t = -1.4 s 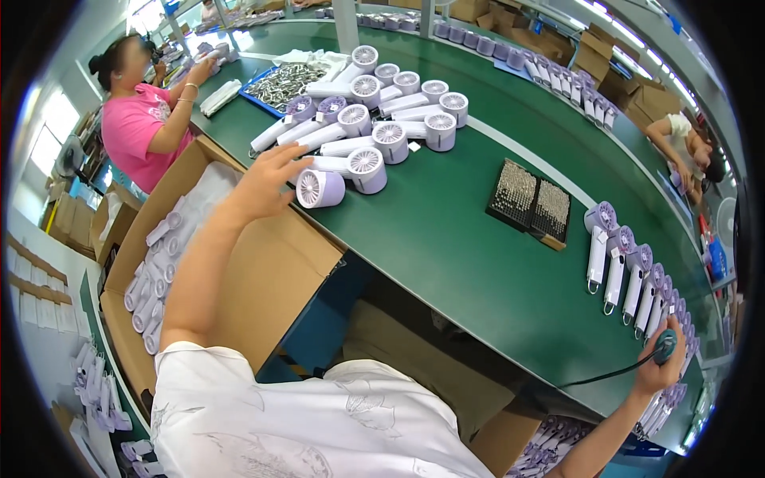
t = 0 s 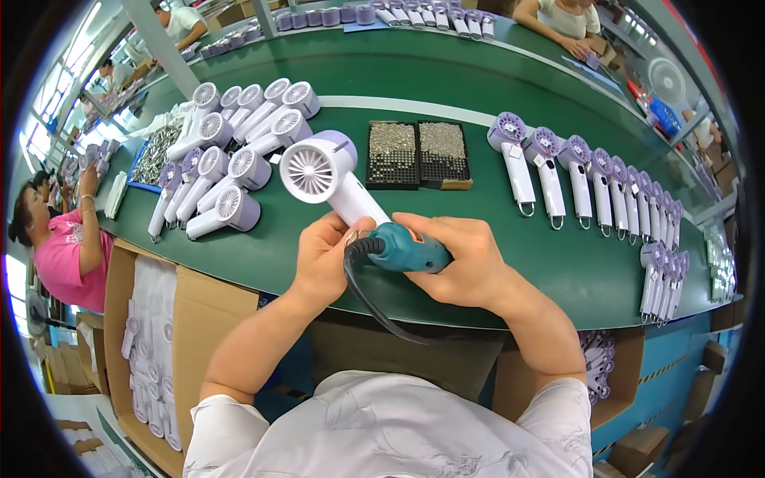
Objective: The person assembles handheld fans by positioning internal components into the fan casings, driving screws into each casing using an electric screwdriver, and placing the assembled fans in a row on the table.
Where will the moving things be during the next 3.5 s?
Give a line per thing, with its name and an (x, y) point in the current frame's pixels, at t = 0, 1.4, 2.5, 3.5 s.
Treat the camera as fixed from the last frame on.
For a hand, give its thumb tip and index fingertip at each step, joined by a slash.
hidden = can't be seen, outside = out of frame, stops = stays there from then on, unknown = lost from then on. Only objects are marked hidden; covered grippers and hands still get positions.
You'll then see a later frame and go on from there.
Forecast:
teal electric screwdriver: (409, 249) (459, 100) (459, 103) (431, 130)
white and lilac handheld fan: (341, 191) (344, 169) (347, 169) (350, 167)
left hand: (361, 222)/(372, 214) (357, 176)/(358, 190) (358, 177)/(359, 191) (364, 169)/(362, 190)
right hand: (410, 262)/(402, 216) (424, 94)/(417, 106) (422, 99)/(418, 115) (443, 96)/(398, 110)

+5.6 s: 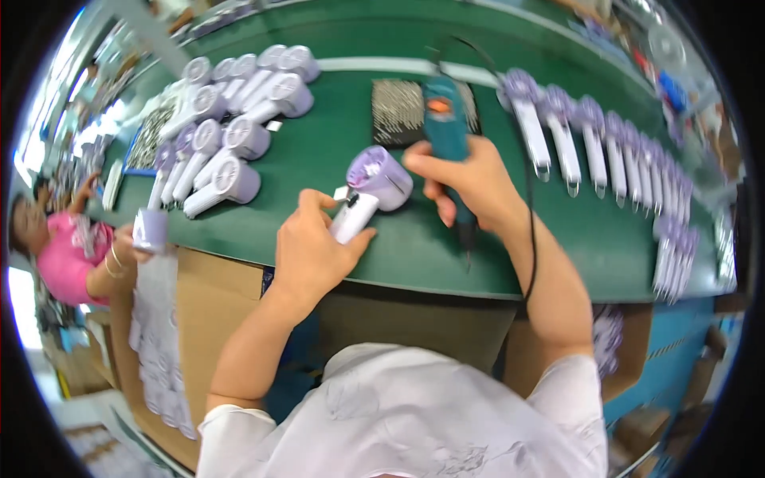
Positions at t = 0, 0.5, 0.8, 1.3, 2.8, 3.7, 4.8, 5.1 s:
teal electric screwdriver: (449, 149) (461, 159) (464, 158) (460, 163) (450, 53) (456, 61) (471, 76) (463, 72)
white and lilac handheld fan: (363, 201) (404, 206) (421, 214) (408, 215) (436, 226) (437, 226) (421, 223) (421, 221)
left hand: (365, 232)/(330, 206) (409, 243)/(376, 212) (410, 225)/(381, 205) (390, 195)/(407, 140) (435, 221)/(435, 163) (430, 222)/(432, 167) (408, 212)/(414, 158) (409, 211)/(416, 160)
right hand: (414, 159)/(417, 161) (439, 161)/(441, 179) (444, 153)/(448, 179) (431, 150)/(441, 178) (413, 43)/(406, 51) (403, 64)/(404, 68) (445, 58)/(426, 85) (413, 80)/(413, 105)

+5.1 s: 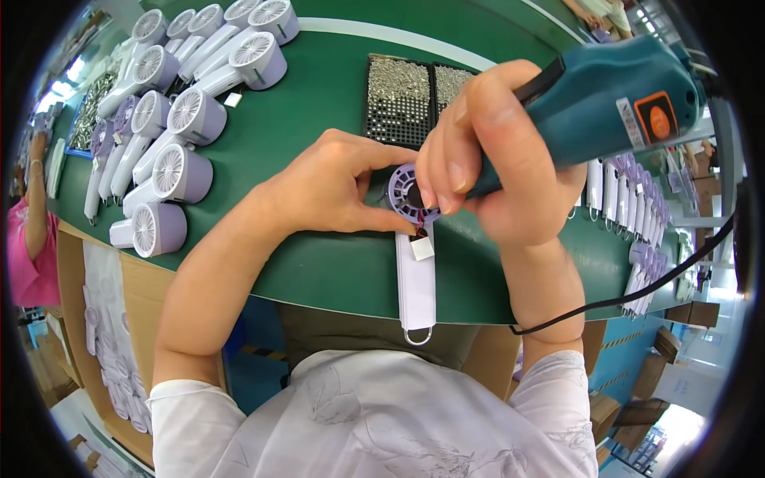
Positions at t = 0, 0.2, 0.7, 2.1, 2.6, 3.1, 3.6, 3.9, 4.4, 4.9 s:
teal electric screwdriver: (568, 114) (543, 139) (626, 135) (583, 94) (622, 118) (613, 144) (592, 136) (565, 107) (546, 86) (534, 40)
left hand: (403, 230)/(418, 167) (406, 220)/(411, 173) (404, 228)/(417, 169) (402, 228)/(422, 157) (406, 229)/(417, 162) (414, 228)/(423, 162) (416, 232)/(419, 164) (415, 234)/(417, 167) (422, 232)/(419, 165) (424, 236)/(428, 163)
right hand: (489, 95)/(469, 127) (415, 141)/(426, 148) (551, 135)/(516, 130) (545, 60)/(540, 70) (614, 78)/(587, 72) (598, 100)/(564, 99) (536, 96)/(515, 104) (462, 89)/(466, 99) (458, 74)/(461, 91) (491, 3)/(476, 14)

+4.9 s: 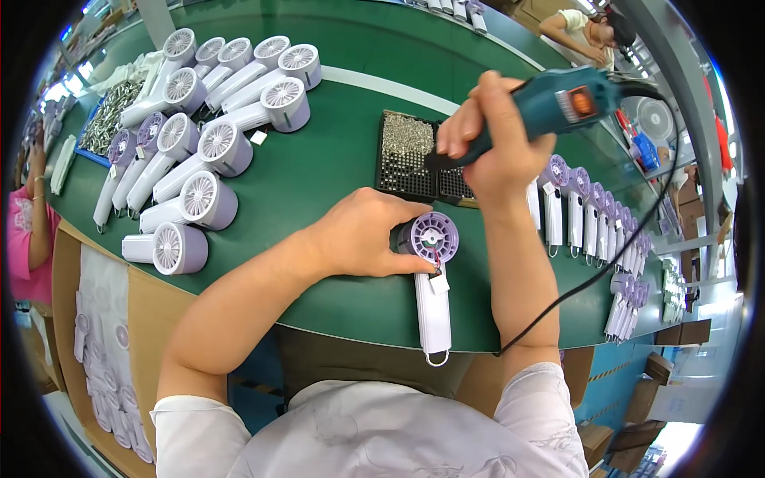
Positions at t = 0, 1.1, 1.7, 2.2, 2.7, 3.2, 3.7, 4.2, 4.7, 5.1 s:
teal electric screwdriver: (526, 114) (475, 111) (595, 191) (586, 186) (556, 182) (538, 190) (557, 195) (435, 278) (604, 295) (609, 286)
white and lilac handheld fan: (432, 281) (433, 281) (421, 273) (422, 274) (421, 274) (424, 277) (413, 266) (453, 260) (599, 317) (602, 314)
left hand: (427, 273)/(432, 210) (425, 273)/(423, 217) (409, 261)/(411, 204) (410, 260)/(410, 204) (408, 260)/(409, 204) (418, 256)/(414, 205) (397, 251)/(400, 207) (412, 245)/(413, 204) (434, 274)/(435, 256) (275, 249)/(293, 235)
right hand: (495, 82)/(483, 91) (409, 104)/(415, 114) (598, 151)/(572, 157) (548, 155)/(526, 170) (484, 176)/(476, 183) (492, 183)/(497, 200) (463, 233)/(468, 197) (450, 304)/(471, 285) (594, 309)/(605, 313) (605, 298)/(619, 296)

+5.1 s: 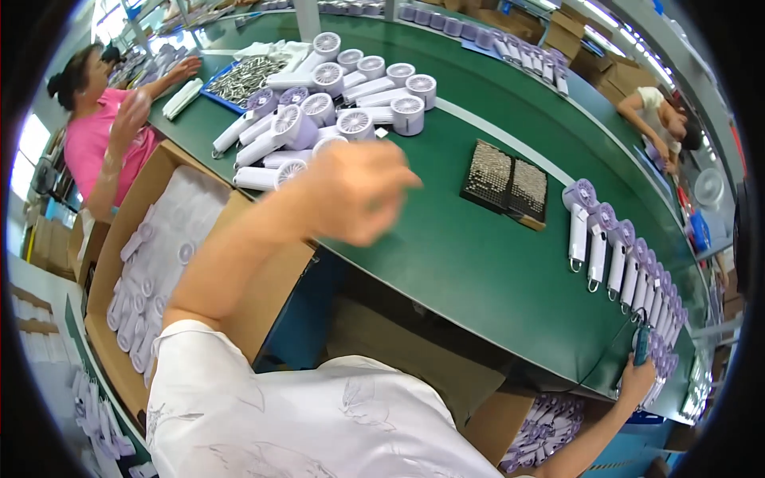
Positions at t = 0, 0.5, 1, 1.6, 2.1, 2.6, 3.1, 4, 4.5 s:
teal electric screwdriver: (641, 347) (630, 314) (491, 330) (553, 284) (550, 250) (553, 223) (576, 145) (560, 151) (558, 150)
white and lilac handheld fan: (627, 368) (632, 362) (637, 355) stops
white and lilac handheld fan: (273, 134) (274, 133) (390, 120) (469, 185) (461, 176) (438, 155) (435, 152) (440, 161) (441, 162)
left hand: (386, 194)/(405, 184) (269, 152)/(265, 130) (389, 120)/(400, 115) (482, 230)/(492, 217) (485, 216)/(486, 206) (457, 176)/(462, 184) (448, 158)/(445, 173) (452, 171)/(445, 181) (453, 172)/(445, 182)
right hand: (635, 357)/(648, 358) (633, 307)/(647, 287) (484, 292)/(517, 260) (496, 277)/(521, 256) (492, 264)/(520, 229) (511, 228)/(524, 208) (551, 116)/(544, 123) (533, 133)/(524, 139) (521, 135)/(517, 142)

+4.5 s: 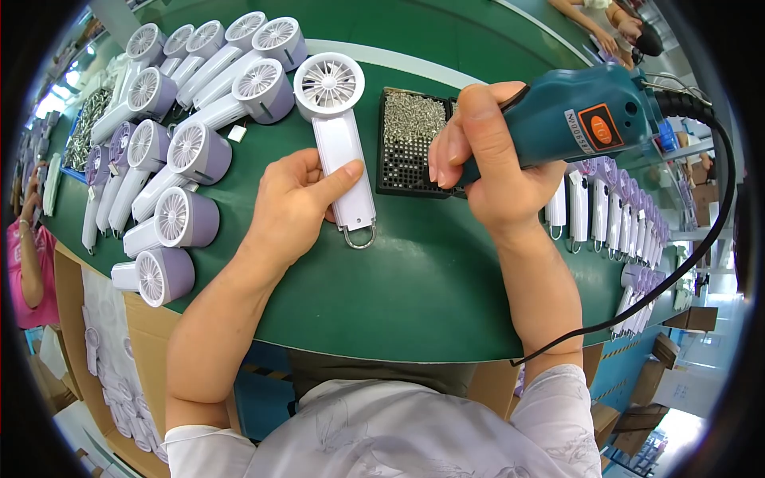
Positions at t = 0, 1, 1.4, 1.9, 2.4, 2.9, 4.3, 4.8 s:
teal electric screwdriver: (550, 122) (557, 253) (523, 267) (530, 254) (643, 300) (470, 204) (637, 175) (566, 111)
white and lilac handheld fan: (338, 143) (344, 139) (348, 142) (350, 135) (337, 149) (386, 277) (429, 296) (433, 298)
left hand: (358, 163)/(353, 171) (364, 156)/(356, 168) (367, 159)/(356, 173) (370, 153)/(359, 170) (360, 183)/(320, 189) (380, 304)/(354, 287) (427, 282)/(434, 214) (431, 280)/(441, 216)
right hand: (471, 95)/(464, 107) (552, 213)/(465, 200) (459, 252)/(427, 219) (400, 239)/(419, 220) (635, 232)/(612, 241) (434, 225)/(440, 218) (612, 133)/(586, 136) (542, 64)/(523, 71)

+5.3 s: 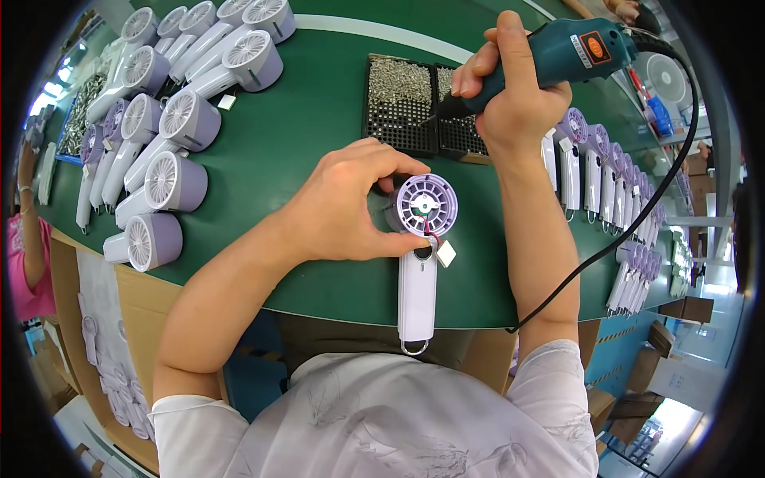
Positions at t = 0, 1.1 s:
teal electric screwdriver: (538, 62) (607, 139)
left hand: (416, 237)/(427, 174) (409, 233)/(410, 168)
right hand: (510, 23)/(492, 33) (616, 94)/(567, 78)

